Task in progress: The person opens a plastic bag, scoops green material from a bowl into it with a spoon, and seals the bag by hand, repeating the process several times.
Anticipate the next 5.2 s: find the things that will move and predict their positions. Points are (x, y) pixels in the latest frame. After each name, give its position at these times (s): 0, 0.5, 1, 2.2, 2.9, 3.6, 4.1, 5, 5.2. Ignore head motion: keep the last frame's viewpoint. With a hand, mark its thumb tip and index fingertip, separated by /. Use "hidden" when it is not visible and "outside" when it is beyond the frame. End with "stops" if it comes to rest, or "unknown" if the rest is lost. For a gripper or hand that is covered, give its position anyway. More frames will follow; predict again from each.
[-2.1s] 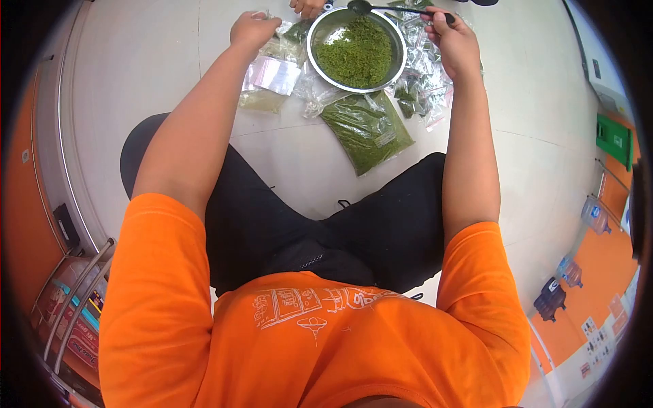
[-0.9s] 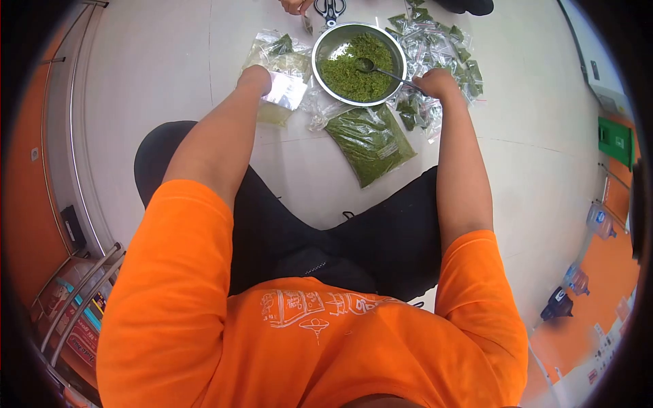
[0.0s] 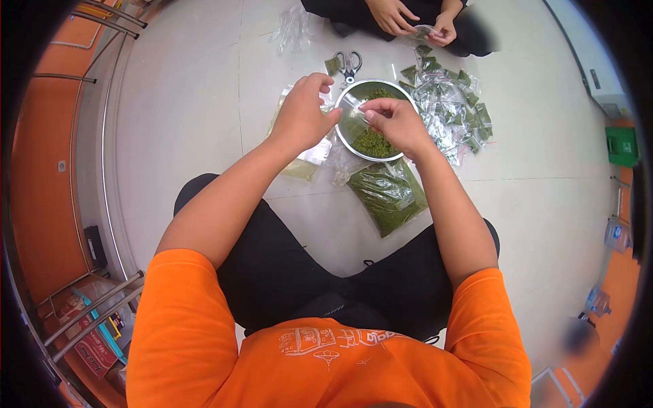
long black spoon: (402, 129) (402, 129) (402, 129) (402, 129) (402, 129) (387, 125) (382, 120) (377, 103) (377, 102)
small clear zip bag: (349, 105) (355, 100) (354, 105) (359, 105) (354, 108) (346, 105) (321, 78) (325, 83) (325, 84)
left hand: (339, 110)/(329, 84) (351, 108)/(348, 111) (353, 115)/(350, 114) (355, 116)/(353, 87) (354, 122)/(345, 104) (344, 117)/(334, 103) (327, 86)/(312, 77) (329, 91)/(317, 81) (329, 92)/(316, 83)
right hand: (365, 116)/(363, 113) (356, 115)/(360, 117) (354, 121)/(359, 123) (374, 108)/(378, 106) (414, 113)/(434, 111) (398, 148)/(410, 155) (395, 140)/(403, 137) (380, 102)/(382, 102) (384, 108)/(383, 104)

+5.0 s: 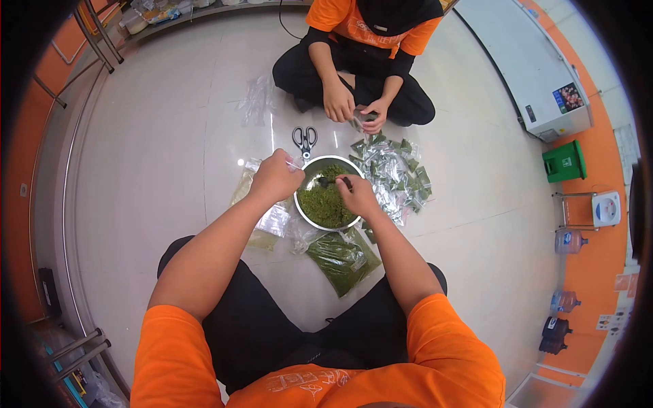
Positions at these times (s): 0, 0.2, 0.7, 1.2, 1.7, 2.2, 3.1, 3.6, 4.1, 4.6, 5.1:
long black spoon: (335, 181) (335, 179) (328, 200) (339, 195) (359, 181) (374, 170) (360, 171) (377, 155) (361, 181) (354, 193) (358, 194)
small clear zip bag: (295, 165) (294, 165) (298, 162) (296, 168) (302, 177) (324, 176) (323, 162) (306, 151) (268, 173) (265, 175) (262, 177)
left hand: (299, 173)/(287, 162) (298, 174)/(286, 163) (300, 172)/(288, 161) (300, 176)/(286, 163) (304, 187)/(298, 174) (329, 186)/(323, 168) (334, 168)/(322, 152) (315, 159)/(307, 142) (277, 171)/(265, 156) (259, 215)/(244, 211) (248, 213)/(242, 214)
right hand: (339, 181)/(339, 179) (341, 185)/(340, 181) (336, 199)/(336, 196) (349, 185)/(345, 189) (383, 177)/(375, 179) (402, 166)/(391, 168) (374, 178)/(370, 173) (401, 157)/(394, 153) (374, 174)/(369, 175) (368, 185)/(366, 186) (387, 181)/(402, 191)

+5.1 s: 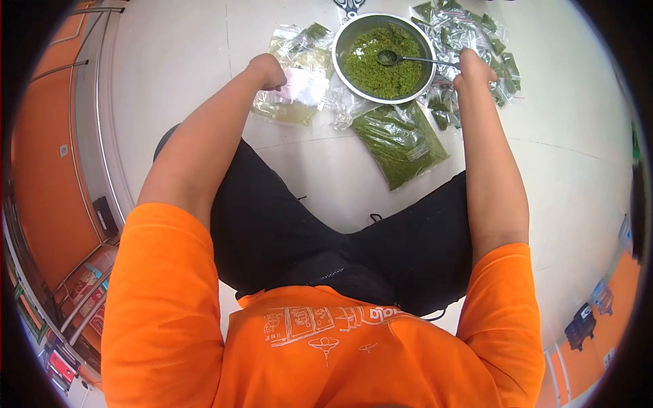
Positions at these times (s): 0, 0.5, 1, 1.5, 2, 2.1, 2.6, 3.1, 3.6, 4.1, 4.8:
small clear zip bag: (284, 80) (329, 55) (345, 34) (350, 31) (352, 23) (351, 26) (357, 22) (351, 19) (352, 37) (377, 37) (322, 5)
left hand: (275, 84)/(268, 86) (330, 46)/(325, 47) (345, 32)/(341, 29) (344, 28)/(345, 20) (347, 28)/(347, 20) (346, 33)/(346, 24) (343, 43)/(334, 33) (344, 35)/(331, 16) (343, 53)/(339, 20) (349, 56)/(359, 13) (341, 15)/(321, 5)
right hand: (462, 51)/(483, 71) (330, 62)/(338, 53) (344, 46)/(353, 40) (358, 28)/(358, 32) (347, 41)/(351, 36) (347, 40)/(348, 42) (361, 38)/(370, 43) (355, 35)/(356, 27) (365, 39)/(367, 31) (387, 29)/(390, 27) (440, 52)/(465, 45)

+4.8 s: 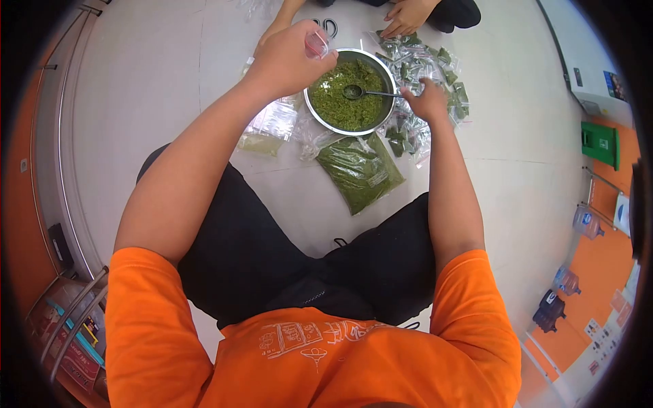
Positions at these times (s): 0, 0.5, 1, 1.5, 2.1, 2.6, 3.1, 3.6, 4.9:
long black spoon: (380, 94) (353, 80) (344, 83) (345, 100) (392, 90) (407, 77) (398, 72) (419, 72) (366, 109)
small clear zip bag: (319, 44) (292, 19) (285, 9) (299, 13) (321, 56) (344, 56) (351, 49) (350, 51) (301, 52)
left hand: (336, 56)/(317, 43) (314, 30)/(294, 25) (305, 22)/(287, 18) (314, 31)/(297, 24) (323, 66)/(314, 53) (349, 69)/(339, 53) (362, 63)/(347, 46) (362, 59)/(352, 45) (316, 59)/(304, 48)
right hand: (403, 88)/(424, 80) (372, 75)/(369, 78) (355, 92)/(352, 85) (364, 94)/(355, 99) (423, 98)/(411, 97) (453, 98)/(436, 92) (431, 95)/(422, 85) (452, 93)/(444, 85) (538, 14)/(526, 2)

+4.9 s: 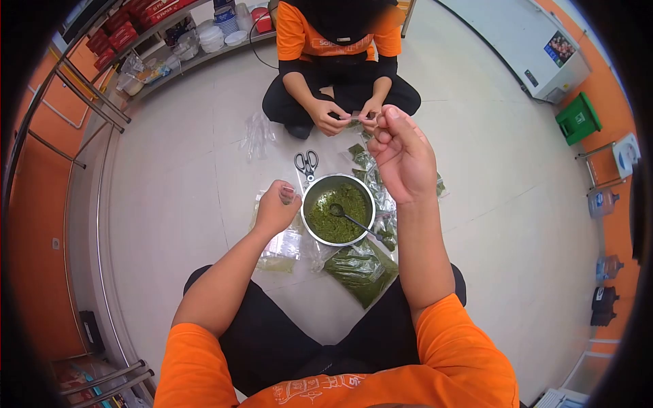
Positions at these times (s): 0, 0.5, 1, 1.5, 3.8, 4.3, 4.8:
small clear zip bag: (288, 194) (289, 195) (292, 206) (264, 210) (253, 230) (242, 225) hidden
small clear zip bag: hidden hidden hidden hidden hidden (280, 243) (296, 217)
left hand: (299, 198)/(290, 190) (302, 199)/(292, 191) (310, 213)/(303, 201) (296, 212)/(288, 203) (239, 199)/(227, 193) (245, 206)/(235, 196) (291, 217)/(288, 213)
right hand: (396, 114)/(387, 110) (405, 114)/(395, 113) (274, 172)/(278, 154) (207, 136)/(213, 116) (270, 233)/(274, 221) (278, 240)/(280, 237) (296, 222)/(298, 216)

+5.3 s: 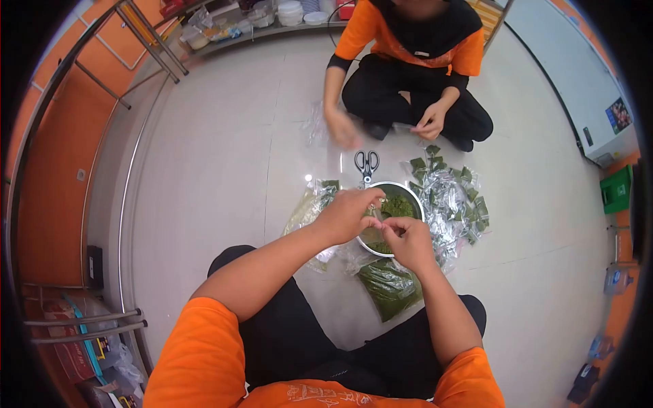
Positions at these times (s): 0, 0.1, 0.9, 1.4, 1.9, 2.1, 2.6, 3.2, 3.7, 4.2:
small clear zip bag: (375, 213) (384, 207) (390, 210) (388, 206) (390, 208) (390, 218) (390, 221) (393, 225) (389, 232) (394, 235)
left hand: (377, 217)/(379, 195) (384, 210)/(376, 193) (388, 222)/(382, 222) (388, 224)/(380, 224) (386, 216)/(381, 206) (385, 218)/(386, 207) (382, 224)/(386, 211) (389, 232)/(395, 217) (384, 243)/(389, 218) (393, 246)/(392, 226)
right hand: (385, 229)/(385, 226) (396, 218)/(397, 216) (391, 229)/(395, 228) (400, 224)/(403, 221) (401, 222)/(403, 216) (397, 223)/(400, 214) (398, 221)/(400, 216) (398, 222)/(402, 219) (388, 231)/(397, 216) (396, 237)/(399, 225)

